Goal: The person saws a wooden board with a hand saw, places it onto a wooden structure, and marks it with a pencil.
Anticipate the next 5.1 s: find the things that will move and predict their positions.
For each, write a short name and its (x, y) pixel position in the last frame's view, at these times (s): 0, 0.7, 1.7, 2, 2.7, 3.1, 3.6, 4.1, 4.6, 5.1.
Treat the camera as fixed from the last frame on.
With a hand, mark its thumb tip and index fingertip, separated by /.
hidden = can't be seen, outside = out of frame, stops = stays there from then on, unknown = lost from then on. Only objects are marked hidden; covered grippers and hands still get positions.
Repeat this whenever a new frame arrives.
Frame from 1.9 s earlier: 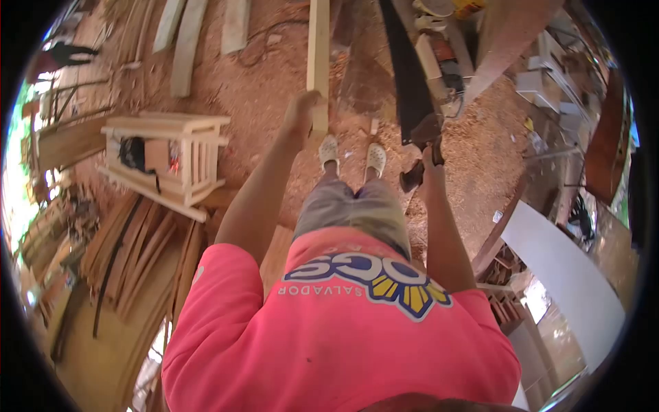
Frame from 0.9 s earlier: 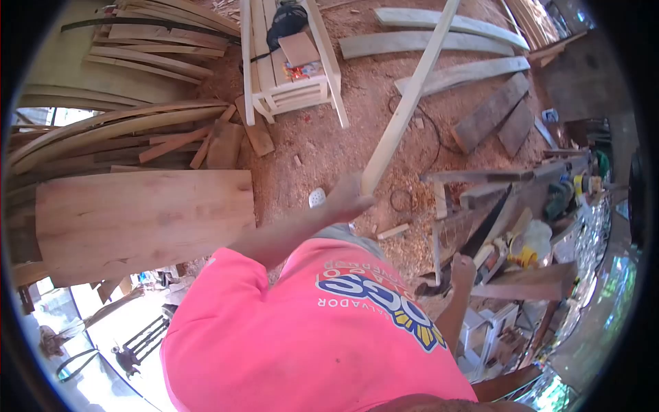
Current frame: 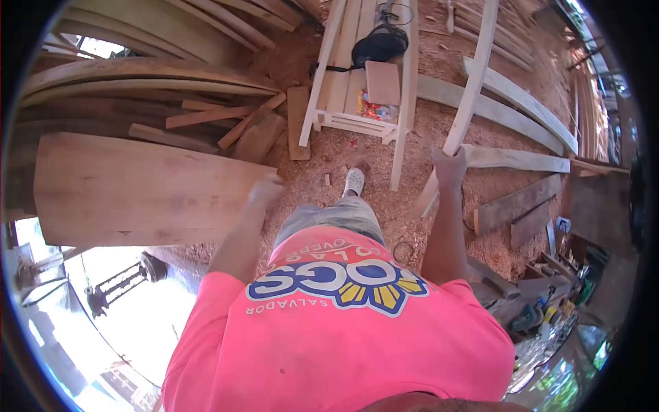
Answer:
long pale wooden strip: (475, 82) (392, 39) (418, 55) (416, 73) (418, 54) (417, 46) (416, 42) (422, 31) stops
left hand: (280, 188)/(279, 183) (207, 153)/(209, 152) (249, 52)/(251, 54) (255, 46)/(254, 49) (327, 7)/(333, 4) (355, 21)/(362, 11) (358, 20)/(365, 5) stops
right hand: (438, 147)/(446, 148) (374, 121)/(392, 127) (413, 99)/(423, 99) (413, 107)/(419, 107) (411, 99)/(418, 102) (418, 74)/(424, 78) (414, 71)/(419, 71) (436, 50)/(437, 53) outside (425, 47)/(430, 49)

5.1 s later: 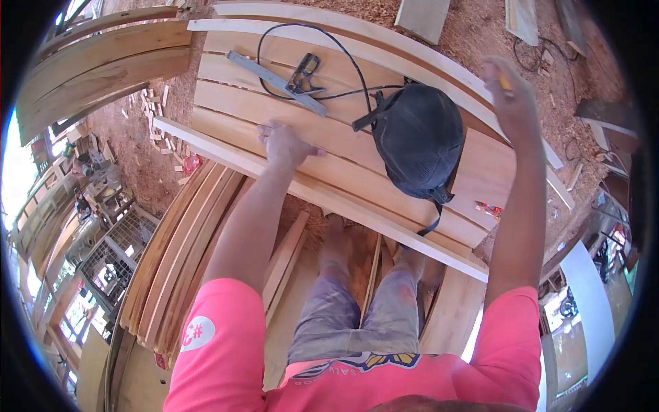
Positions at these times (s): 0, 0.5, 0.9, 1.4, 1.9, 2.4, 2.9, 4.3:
long pale wooden strip: (396, 41) (385, 34) (506, 78) hidden (462, 30) (419, 27) (414, 40) (406, 36)
yellow pencil: (506, 84) (420, 49) (433, 5) hidden hidden hidden hidden hidden
left hand: (320, 155)/(271, 124) (319, 156)/(270, 125) (320, 155)/(270, 125) (321, 155)/(276, 129) (317, 152)/(284, 134) (319, 153)/(281, 136) (321, 156)/(285, 134) (321, 158)/(275, 133)
right hand: (484, 79)/(485, 64) (408, 53)/(408, 29) (428, 1)/outside unknown

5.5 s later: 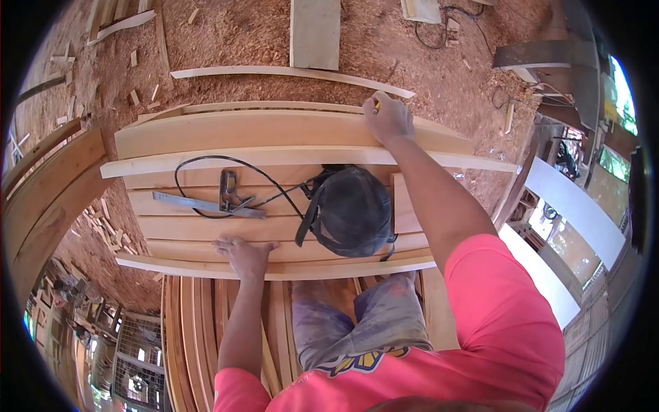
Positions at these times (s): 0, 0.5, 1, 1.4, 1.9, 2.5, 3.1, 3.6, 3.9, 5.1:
long pale wooden strip: (297, 72) (297, 72) (297, 72) (297, 72) (297, 72) (295, 71) (307, 63) (302, 107) (314, 110) (459, 186)
yellow pencil: (376, 104) (373, 102) (369, 98) (365, 95) hidden hidden (411, 82) (436, 137) (434, 143) hidden
left hand: (274, 246)/(221, 238) (284, 210)/(269, 198) (267, 161)/(248, 160) (275, 165)/(259, 165) (282, 166)/(261, 162) (280, 163)/(256, 155) (279, 168)/(261, 164) (280, 168)/(260, 164) (280, 166)/(258, 163) (281, 174)/(261, 160)
right hand: (371, 101)/(376, 105) (370, 102)/(374, 101) (370, 106)/(374, 99) (361, 103)/(364, 99) (371, 88)/(370, 77) (365, 87)/(363, 77) (400, 86)/(399, 73) (423, 137)/(423, 122) (419, 145)/(418, 127) (383, 266)/(383, 256)

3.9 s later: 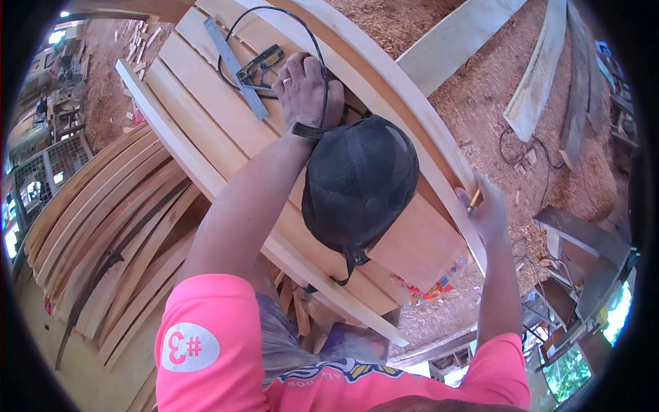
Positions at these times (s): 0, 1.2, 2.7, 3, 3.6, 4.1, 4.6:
long pale wooden strip: (396, 78) (473, 256) stops
yellow pencil: (475, 199) hidden (331, 292) (333, 292) (331, 296) stops
left hand: (329, 83)/(315, 63) (324, 89)/(319, 66) (340, 99)/(328, 73) (334, 101)/(321, 74) (335, 103)/(324, 73) (334, 104)/(330, 71) (316, 101)/(326, 64)
right hand: (460, 190)/(472, 172) (318, 290)/(327, 279) (318, 283)/(330, 284) stops

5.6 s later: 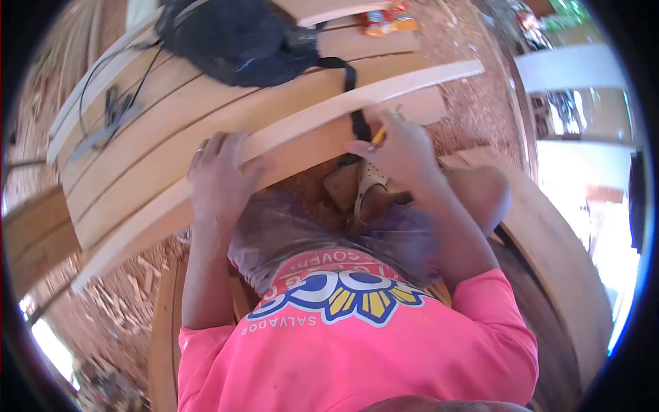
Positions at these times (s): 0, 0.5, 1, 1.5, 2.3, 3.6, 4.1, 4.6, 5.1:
long pale wooden strip: (283, 138) (301, 99) (277, 159) (234, 180) (241, 219) (205, 217) (231, 211) (273, 197) (329, 173)
yellow pencil: (380, 134) (420, 117) (460, 102) (408, 115) (418, 148) (468, 117) (463, 123) stops
left hand: (257, 167)/(238, 140) (227, 170)/(191, 143) (258, 170)/(244, 172) (182, 226)/(202, 218) (189, 233)/(198, 222) (184, 220)/(186, 215) (187, 219)/(189, 214) (189, 222)/(192, 214) (181, 218)/(186, 208)
right hand: (359, 140)/(383, 126) (454, 58)/(461, 53) (441, 108)/(452, 85) (400, 126)/(394, 100) (422, 155)/(409, 137) (457, 126)/(461, 108) (456, 128)/(457, 111) (447, 128)/(448, 110) (450, 131)/(450, 108)

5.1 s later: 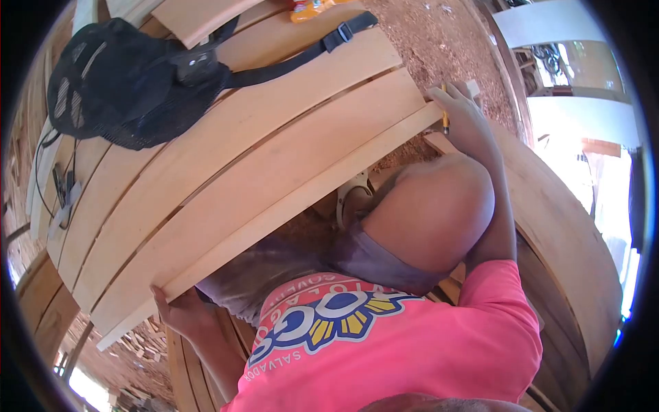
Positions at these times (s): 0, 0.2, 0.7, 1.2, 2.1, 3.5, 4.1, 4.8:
long pale wooden strip: (283, 211) (284, 210) (224, 254) (219, 257) (194, 273) (196, 270) (191, 280) (186, 282)
yellow pencil: (446, 121) (445, 121) (449, 118) (445, 109) (446, 115) (470, 89) (223, 240) (222, 234)
left hand: (150, 286)/(154, 269) (151, 287)/(156, 268) (154, 289)/(157, 277) (147, 294)/(154, 284) (148, 286)/(156, 280) (136, 297)/(131, 286) (132, 316)/(128, 283) (134, 313)/(129, 273)
right hand: (432, 125)/(429, 97) (434, 123)/(430, 97) (427, 118)/(431, 94) (438, 128)/(426, 100) (444, 126)/(440, 102) (467, 88)/(464, 68) (226, 261)/(182, 218) (222, 253)/(188, 222)

